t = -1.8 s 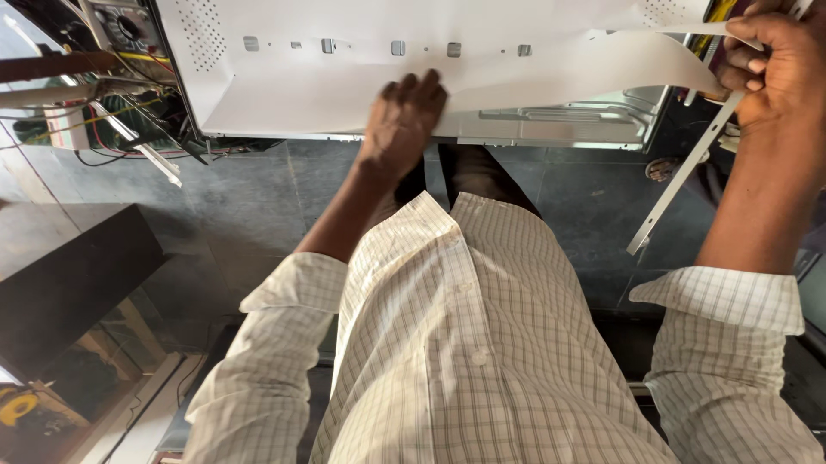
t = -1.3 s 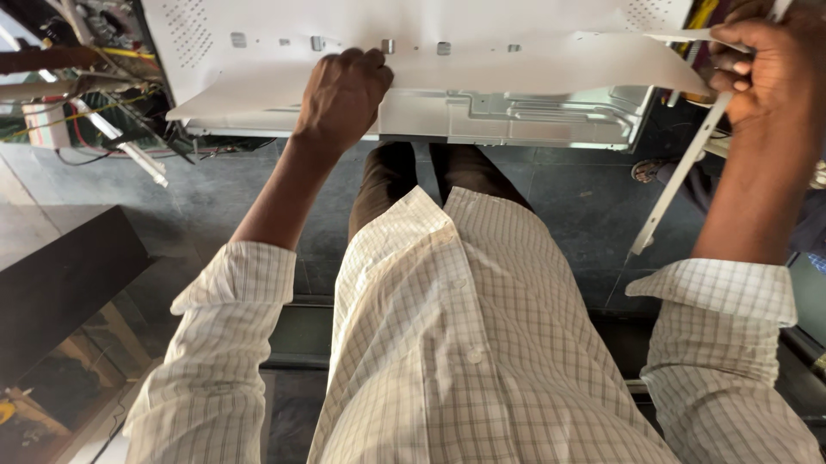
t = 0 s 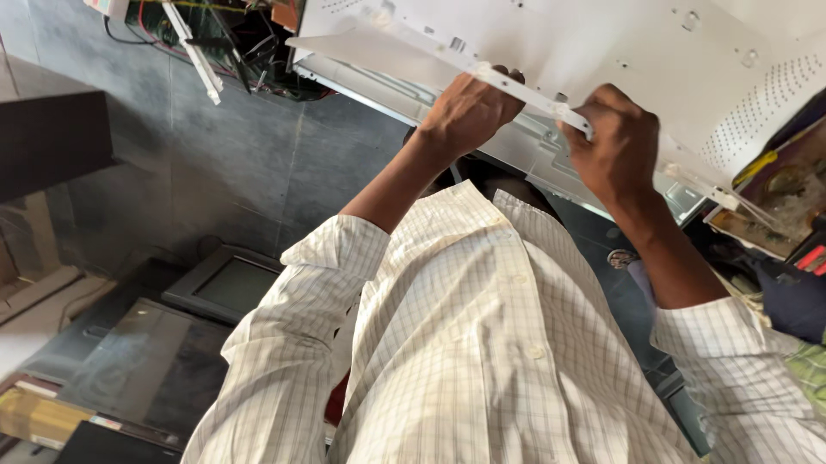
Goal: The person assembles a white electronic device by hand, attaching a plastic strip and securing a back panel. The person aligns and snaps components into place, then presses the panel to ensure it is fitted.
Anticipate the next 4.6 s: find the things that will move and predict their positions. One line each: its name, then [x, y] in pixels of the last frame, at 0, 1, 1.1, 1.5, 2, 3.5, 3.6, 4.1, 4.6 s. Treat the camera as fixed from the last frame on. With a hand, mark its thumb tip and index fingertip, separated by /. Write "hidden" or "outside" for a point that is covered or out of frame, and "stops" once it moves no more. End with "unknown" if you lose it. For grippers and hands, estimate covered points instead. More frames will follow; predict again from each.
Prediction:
white perforated reflector sheet: [581, 62] [584, 58] [585, 59] [598, 60] [604, 51] [590, 52] [604, 50] [619, 48] [663, 35]
long white LED strip: [484, 73] [472, 50] [469, 54] [493, 54] [518, 59] [438, 49] [438, 46] [462, 37] [523, 17]
left hand: [502, 97]/[498, 102] [428, 34]/[433, 27] [425, 28]/[431, 20] [388, 73]/[402, 59] [369, 62]/[371, 65] [360, 65]/[361, 57] [348, 84]/[350, 71] [437, 70]/[421, 88] [438, 60]/[423, 64]
right hand: [559, 123]/[573, 121] [567, 141]/[582, 139] [568, 141]/[581, 139] [578, 140]/[605, 142] [584, 142]/[614, 146] [464, 88]/[482, 93] [463, 85]/[479, 90] [475, 77]/[491, 85] [502, 56]/[527, 62]

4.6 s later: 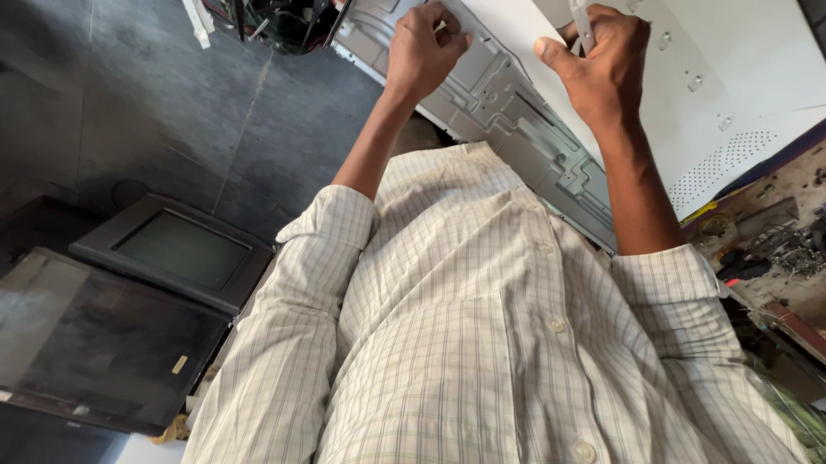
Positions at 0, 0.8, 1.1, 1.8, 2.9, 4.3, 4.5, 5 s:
white perforated reflector sheet: [671, 71] [688, 100] [688, 103] [633, 127] [674, 159] stops
long white LED strip: [580, 15] hidden hidden [423, 176] [540, 123] [575, 147] [577, 154] hidden
small strip of tape: hidden hidden hidden [460, 25] [498, 59] hidden hidden hidden
left hand: [469, 35]/[450, 34] [479, 38]/[464, 36] [481, 39]/[462, 33] [486, 40]/[483, 33] [485, 59]/[519, 62] [489, 55]/[491, 52] [490, 56]/[494, 49] [488, 54]/[509, 47]
right hand: [547, 49]/[569, 62] [567, 66]/[578, 68] [575, 61]/[594, 64] [539, 198]/[540, 176] [559, 138]/[566, 128] [525, 70]/[521, 71] [525, 67]/[522, 67] [529, 64]/[528, 57]

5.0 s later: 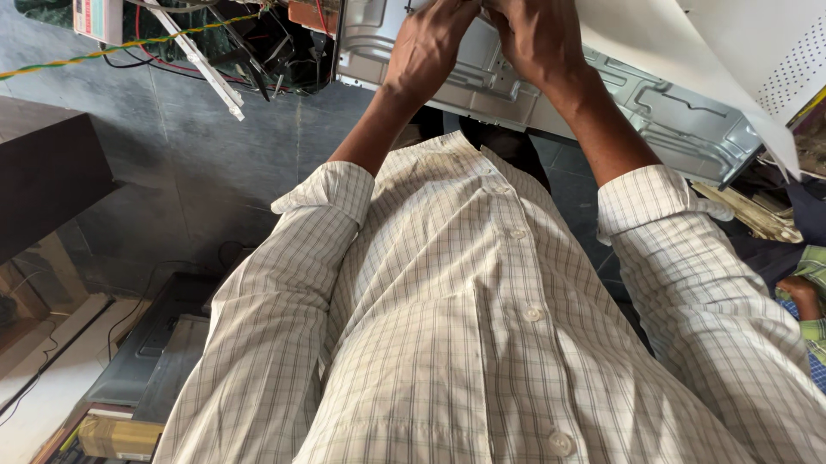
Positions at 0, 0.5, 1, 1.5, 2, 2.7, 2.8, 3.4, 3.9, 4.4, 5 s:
long white LED strip: hidden hidden hidden hidden hidden [498, 11] [499, 10] outside [534, 16] [544, 30] [554, 33]
left hand: [458, 16]/outside [451, 20]/[469, 4] [456, 16]/[462, 12] [452, 19]/[464, 4] [455, 25]/[470, 1] outside outside outside outside outside outside
right hand: [499, 9]/[495, 3] [495, 14]/[487, 13] [504, 7]/[501, 18] [512, 12]/[508, 11] [484, 10]/[487, 11] outside outside outside outside outside outside

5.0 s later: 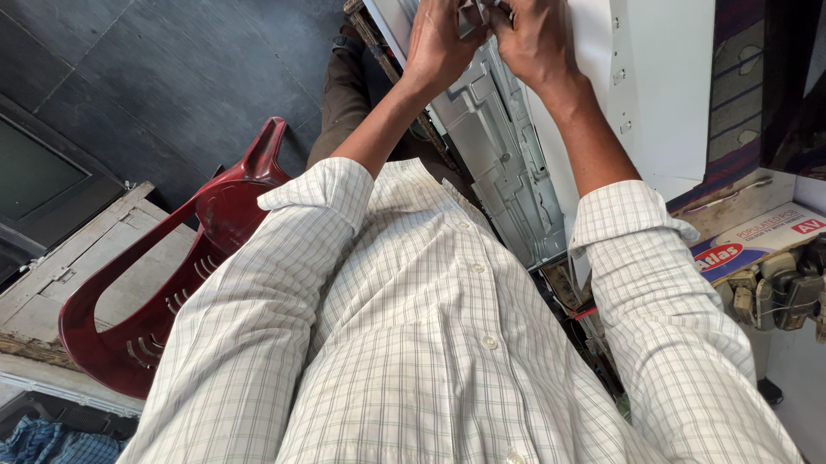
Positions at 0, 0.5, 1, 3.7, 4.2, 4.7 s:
long white LED strip: [507, 90] [501, 85] [501, 92] [507, 95] [500, 87] [488, 88]
left hand: [486, 24]/outside [481, 23]/[469, 21] [478, 23]/[467, 14] unknown

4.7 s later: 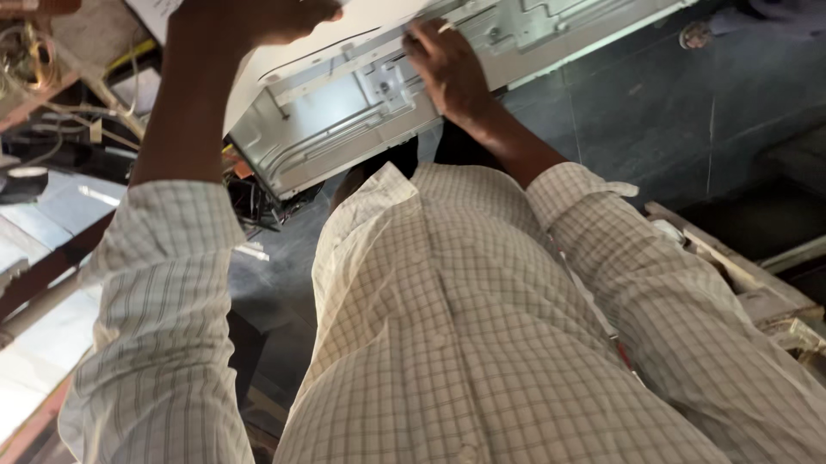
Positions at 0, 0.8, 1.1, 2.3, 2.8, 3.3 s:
long white LED strip: [391, 48] [402, 32] [399, 30] [429, 21] [421, 25] [413, 28]
right hand: [423, 55]/[410, 38] [418, 55]/[412, 35] [416, 51]/[411, 31] outside outside [546, 11]/[547, 15]

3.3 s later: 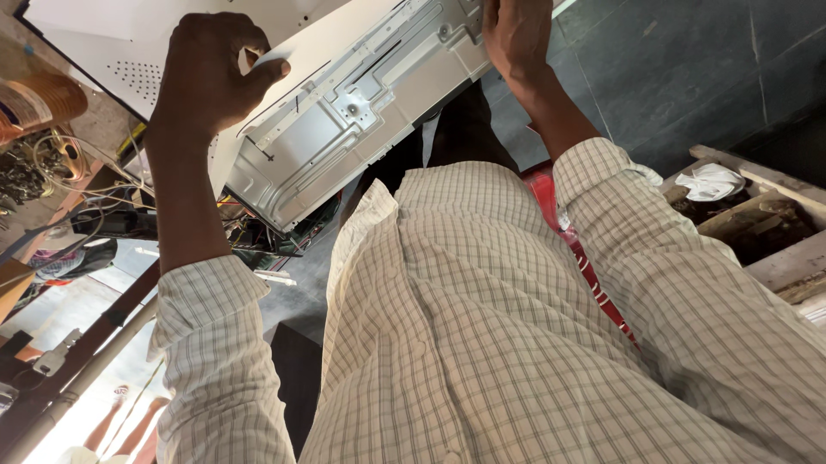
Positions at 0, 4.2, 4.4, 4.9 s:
white perforated reflector sheet: [271, 19] hidden [288, 46] [187, 92]
long white LED strip: [364, 49] [302, 79] hidden hidden
small strip of tape: hidden hidden [256, 87] [213, 155]
right hand: outside [344, 111]/[319, 95] [332, 141]/[310, 135] [262, 140]/[251, 136]

